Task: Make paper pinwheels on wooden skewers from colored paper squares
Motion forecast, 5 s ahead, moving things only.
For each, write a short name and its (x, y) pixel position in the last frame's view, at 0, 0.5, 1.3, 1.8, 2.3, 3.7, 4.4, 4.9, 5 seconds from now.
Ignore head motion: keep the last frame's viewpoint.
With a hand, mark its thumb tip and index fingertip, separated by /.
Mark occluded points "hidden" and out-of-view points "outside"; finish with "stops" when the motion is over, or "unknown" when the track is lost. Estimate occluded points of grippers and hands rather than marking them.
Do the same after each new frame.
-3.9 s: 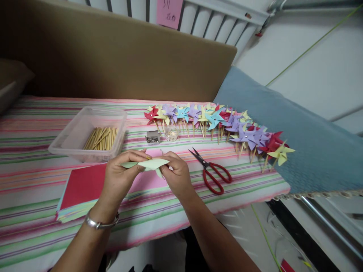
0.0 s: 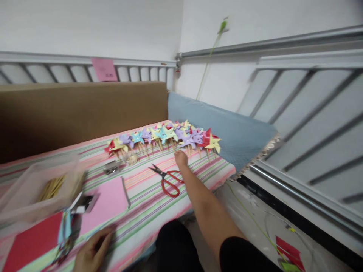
red paper square: (35, 242) (35, 242) (39, 243) (38, 242) (40, 244) (33, 239) (46, 238) stops
right hand: (175, 152)/(177, 150) (128, 183)/(127, 183) (111, 207)/(107, 208) (111, 211)/(106, 213) (110, 212)/(104, 215) (108, 214)/(104, 216) stops

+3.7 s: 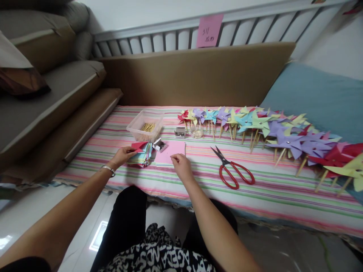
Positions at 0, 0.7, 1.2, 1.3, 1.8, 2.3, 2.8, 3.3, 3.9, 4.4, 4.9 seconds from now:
red paper square: (138, 146) (142, 149) (142, 150) (142, 149) (143, 147) (134, 149) (131, 144) (127, 136) (189, 146) (170, 137) (161, 131)
red-handled scissors: (229, 165) (229, 165) (229, 165) (229, 165) (229, 165) (229, 165) (229, 165) (229, 165) (229, 165) (226, 164) (229, 176)
left hand: (138, 152)/(138, 151) (144, 154)/(144, 148) (146, 155)/(145, 148) (146, 155)/(146, 149) (148, 151)/(144, 148) (148, 148)/(145, 147) (146, 147)/(145, 148) (124, 134)/(127, 135) (182, 138)/(188, 141) (171, 134)/(171, 133) (160, 129)/(160, 128)
right hand: (173, 159)/(170, 158) (173, 159)/(170, 158) (172, 159)/(169, 158) (172, 159)/(169, 158) (172, 159)/(168, 158) (171, 159)/(168, 158) (171, 159)/(168, 159) (173, 154)/(170, 155) (192, 145)/(192, 146) (223, 166)/(225, 162) (229, 179)/(232, 167)

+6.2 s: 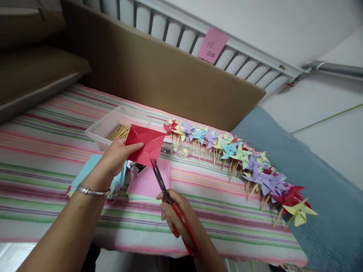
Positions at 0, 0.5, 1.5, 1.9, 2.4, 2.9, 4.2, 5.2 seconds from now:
red paper square: (144, 145) (149, 149) (148, 150) (148, 150) (146, 152) (169, 193) (146, 149) (149, 152)
red-handled scissors: (169, 201) (167, 199) (166, 197) (165, 199) (189, 199) (193, 186) (170, 200) (169, 201)
left hand: (146, 145)/(144, 140) (151, 149)/(147, 148) (150, 149)/(147, 148) (150, 150)/(146, 150) (146, 150)/(145, 148) (171, 186)/(169, 188) (148, 151)/(146, 147) (151, 154)/(148, 152)
right hand: (160, 201)/(158, 200) (156, 199)/(155, 196) (155, 200)/(155, 198) (158, 202)/(154, 198) (179, 206)/(174, 192) (181, 191)/(182, 178) (159, 205)/(158, 199) (156, 203)/(157, 199)

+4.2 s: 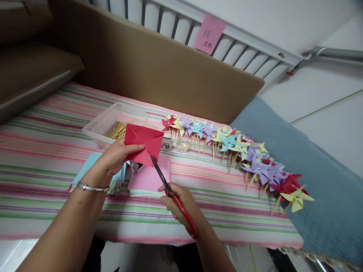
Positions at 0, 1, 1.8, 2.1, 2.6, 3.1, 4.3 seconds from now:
red paper square: (144, 144) (147, 147) (158, 161) (169, 183) (176, 168) (147, 147) (147, 150)
red-handled scissors: (171, 193) (170, 194) (205, 179) (195, 181) (202, 176) (177, 190) (171, 194)
left hand: (147, 146)/(145, 143) (149, 149)/(147, 148) (157, 164)/(155, 162) (168, 185)/(165, 185) (179, 169)/(179, 165) (152, 149)/(149, 147) (149, 153)/(148, 148)
right hand: (160, 198)/(159, 192) (157, 197)/(158, 193) (193, 181)/(195, 168) (182, 184)/(185, 171) (189, 173)/(195, 166) (166, 191)/(164, 179) (160, 198)/(160, 193)

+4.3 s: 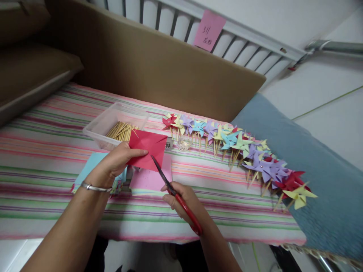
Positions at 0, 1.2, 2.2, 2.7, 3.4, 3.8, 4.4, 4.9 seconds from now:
red paper square: (147, 150) (149, 151) (174, 163) (148, 145) (147, 146) (149, 147) (148, 146) (141, 140)
red-handled scissors: (173, 193) (191, 185) (201, 174) (177, 185) (173, 192) (173, 191) (172, 191) (177, 198)
left hand: (149, 152)/(149, 147) (150, 154)/(149, 149) (177, 164)/(177, 160) (151, 147)/(148, 147) (150, 148)/(147, 145) (151, 149)/(147, 150) (150, 148)/(147, 149) (143, 142)/(143, 138)
right hand: (162, 197)/(162, 192) (183, 187)/(179, 177) (189, 170)/(195, 164) (166, 188)/(165, 177) (161, 196)/(159, 189) (161, 195)/(160, 189) (160, 194)/(159, 190) (172, 202)/(164, 191)

